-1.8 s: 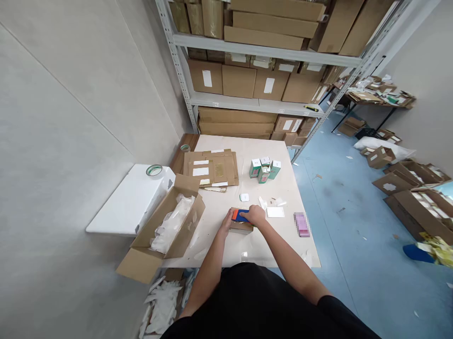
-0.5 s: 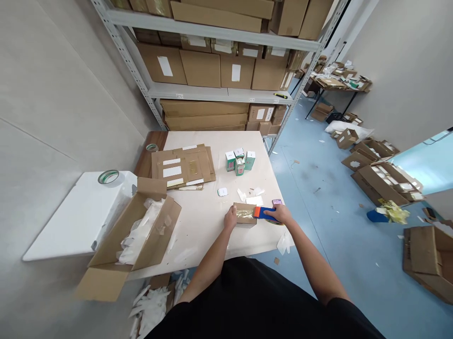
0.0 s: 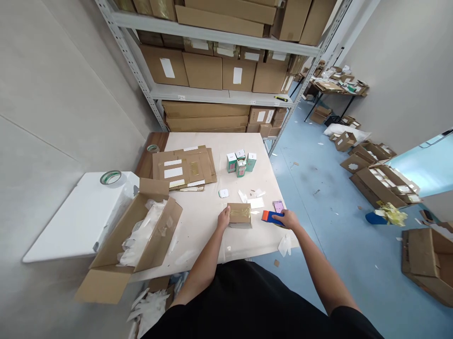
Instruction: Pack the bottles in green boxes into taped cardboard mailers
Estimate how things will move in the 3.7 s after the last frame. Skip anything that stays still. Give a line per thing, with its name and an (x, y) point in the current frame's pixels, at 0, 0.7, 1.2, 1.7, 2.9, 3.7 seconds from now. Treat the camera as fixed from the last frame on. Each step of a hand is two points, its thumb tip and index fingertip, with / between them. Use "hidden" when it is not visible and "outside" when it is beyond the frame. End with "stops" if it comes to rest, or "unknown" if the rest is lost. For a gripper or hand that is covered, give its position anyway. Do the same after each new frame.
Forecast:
blue and orange tape dispenser: (273, 218) (227, 215) (240, 217) (255, 217) (240, 212) (225, 210)
small taped cardboard mailer: (240, 215) (222, 217) (237, 221) (239, 218) (224, 215) hidden
left hand: (228, 206)/(232, 209) (210, 208)/(209, 206) (225, 213)/(222, 211) (227, 212)/(224, 210) (206, 211)/(201, 210) unknown
right hand: (272, 216)/(280, 218) (227, 213)/(235, 212) (238, 215)/(246, 212) (254, 216)/(261, 215) (241, 210)/(248, 211) (224, 212)/(232, 206)

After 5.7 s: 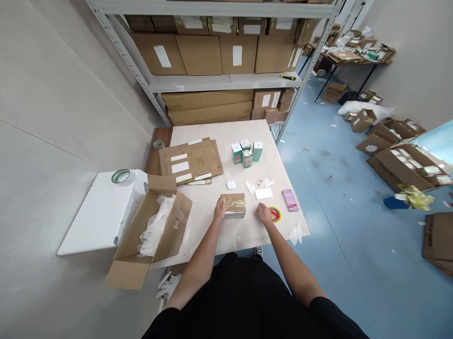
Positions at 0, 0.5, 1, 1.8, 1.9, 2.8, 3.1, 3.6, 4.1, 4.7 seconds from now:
small taped cardboard mailer: (233, 205) (235, 204) (234, 194) (237, 199) stops
white adhesive label: (264, 193) (264, 193) (264, 193) (261, 193) (261, 194) (274, 186) (269, 183) (274, 181) (260, 170) (276, 179)
left hand: (224, 199)/(223, 197) (228, 202)/(219, 190) (232, 203)/(229, 190) (242, 214)/(247, 206) (244, 213)/(247, 205) (274, 188)/(270, 187) (270, 181)/(266, 182) (273, 185)/(268, 186) (267, 177)/(261, 173) (273, 179)/(259, 171)

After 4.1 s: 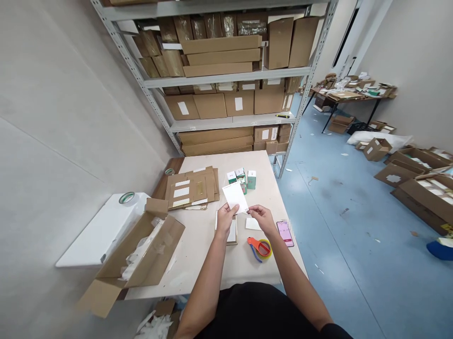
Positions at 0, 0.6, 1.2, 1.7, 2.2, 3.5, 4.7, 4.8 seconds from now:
white adhesive label: (235, 198) (248, 207) (248, 210) (226, 218) (181, 245) outside (208, 230) (213, 229)
left hand: (239, 204)/(238, 201) (247, 207)/(238, 198) (244, 205)/(251, 207) (218, 217)/(221, 220) (166, 254)/(174, 254) outside (202, 241)/(199, 240) (207, 239)/(204, 240)
right hand: (248, 211)/(248, 210) (253, 210)/(253, 212) (254, 210)/(252, 211) (238, 216)/(240, 219) (185, 245)/(189, 244) outside (206, 238)/(210, 243) (211, 237)/(216, 243)

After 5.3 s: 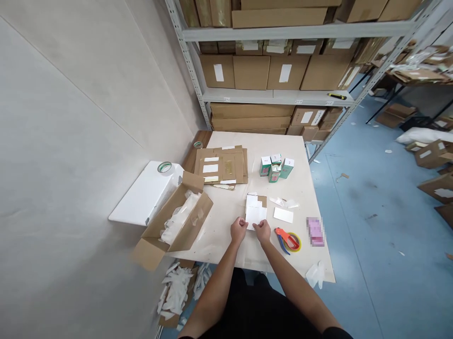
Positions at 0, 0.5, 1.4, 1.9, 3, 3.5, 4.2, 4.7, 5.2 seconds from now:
small taped cardboard mailer: (256, 209) (256, 209) (256, 209) (254, 210) (235, 207) (196, 238) outside hidden hidden
left hand: (246, 223)/(245, 224) (246, 221)/(245, 222) (247, 222)/(243, 223) (250, 225)/(250, 215) (237, 227)/(226, 214) (206, 269)/(185, 258) outside unknown
right hand: (255, 223)/(260, 225) (254, 222)/(258, 224) (253, 223)/(258, 224) (261, 222)/(262, 224) (246, 221)/(247, 209) (217, 252)/(213, 233) outside unknown

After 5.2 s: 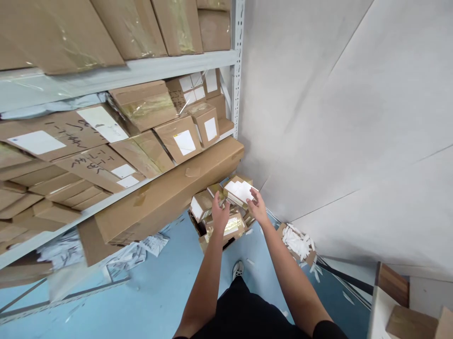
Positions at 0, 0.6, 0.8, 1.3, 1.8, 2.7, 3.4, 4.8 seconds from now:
small taped cardboard mailer: (240, 193) (253, 206) stops
left hand: (229, 201)/(218, 191) (281, 215)/(273, 201) (319, 243)/(312, 225) outside/(447, 333) outside outside outside unknown
right hand: (247, 199)/(249, 189) (310, 230)/(315, 216) (360, 272)/(366, 256) outside unknown

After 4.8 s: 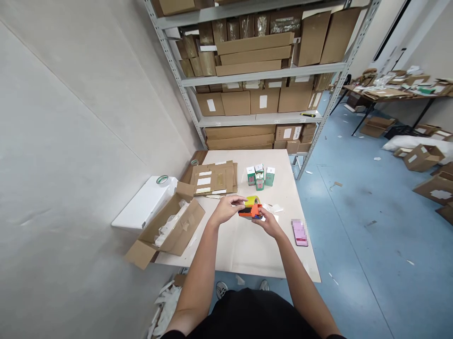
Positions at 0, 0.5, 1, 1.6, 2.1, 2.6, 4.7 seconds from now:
blue and orange tape dispenser: (251, 209) (242, 209) (220, 207) (175, 202) (136, 213) (118, 216) (155, 191)
left hand: (246, 206)/(248, 202) (232, 197)/(236, 197) (201, 190)/(207, 189) (122, 204)/(120, 196) (85, 236)/(82, 229) (111, 223)/(109, 215) (257, 184)/(258, 180)
right hand: (252, 220)/(251, 212) (243, 217)/(242, 207) (217, 212)/(220, 205) (173, 208)/(176, 204) (138, 218)/(140, 214) (136, 213)/(136, 208) (263, 183)/(264, 177)

